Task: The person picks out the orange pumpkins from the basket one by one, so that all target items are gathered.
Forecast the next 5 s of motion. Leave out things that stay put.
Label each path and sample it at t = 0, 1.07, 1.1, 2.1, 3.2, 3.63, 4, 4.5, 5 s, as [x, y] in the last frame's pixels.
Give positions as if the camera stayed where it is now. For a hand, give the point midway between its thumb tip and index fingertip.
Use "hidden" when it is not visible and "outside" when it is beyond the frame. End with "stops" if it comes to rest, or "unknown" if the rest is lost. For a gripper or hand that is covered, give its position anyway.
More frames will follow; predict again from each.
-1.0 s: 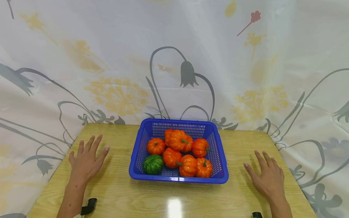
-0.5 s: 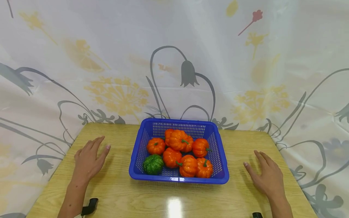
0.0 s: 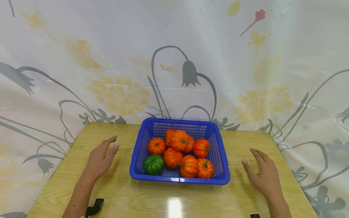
small orange pumpkin: [189, 167] [189, 167] [189, 167] [189, 167] [189, 166] [190, 166] [193, 164] [204, 151] [219, 140]
left hand: [119, 141] [135, 136] [135, 136] [145, 132] stops
right hand: [247, 154] [227, 148] [226, 148] [200, 151] [184, 165] [187, 163] [190, 162] [202, 150] [219, 138]

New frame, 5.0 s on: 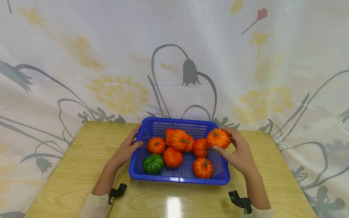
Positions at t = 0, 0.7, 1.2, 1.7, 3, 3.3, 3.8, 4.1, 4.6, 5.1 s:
small orange pumpkin: [219, 139] [229, 134] [235, 134] [232, 139] stops
right hand: [219, 138] [231, 133] [237, 133] [234, 138] [233, 138] [233, 138] [234, 139] [238, 136] [242, 132] [232, 133]

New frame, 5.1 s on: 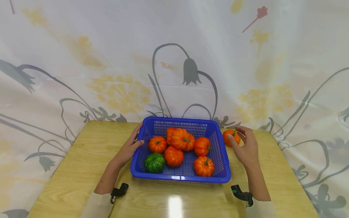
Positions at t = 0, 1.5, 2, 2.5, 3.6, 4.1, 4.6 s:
right hand: [233, 132] [200, 146] [201, 146] [201, 148] [201, 146] stops

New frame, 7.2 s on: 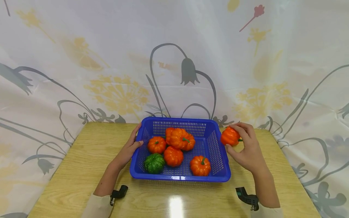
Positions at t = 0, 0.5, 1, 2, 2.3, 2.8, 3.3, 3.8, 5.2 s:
small orange pumpkin: [230, 137] [235, 136] [240, 136] [248, 137] [250, 139] [249, 142] [249, 143] [249, 140] [248, 137]
right hand: [230, 136] [235, 135] [239, 135] [248, 135] [249, 135] [250, 139] [252, 141] [253, 140] [258, 140]

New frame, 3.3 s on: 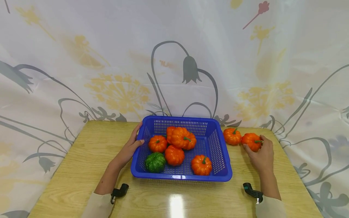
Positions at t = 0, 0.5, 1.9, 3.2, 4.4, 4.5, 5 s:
right hand: [254, 140] [254, 140] [260, 140] [248, 131] [212, 140] [209, 141] [200, 149]

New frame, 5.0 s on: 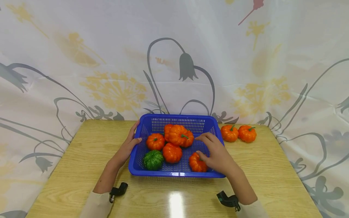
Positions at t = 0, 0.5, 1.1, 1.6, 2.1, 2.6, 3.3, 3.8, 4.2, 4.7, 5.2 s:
small orange pumpkin: [198, 162] [198, 162] [197, 161] [197, 160] [197, 158] [197, 155] [199, 152] [203, 150] [208, 147] [214, 146] [222, 143]
right hand: [197, 146] [192, 155] [192, 161] [193, 160] [193, 158] [194, 155] [195, 152] [200, 150] [205, 147] [210, 146] [219, 142]

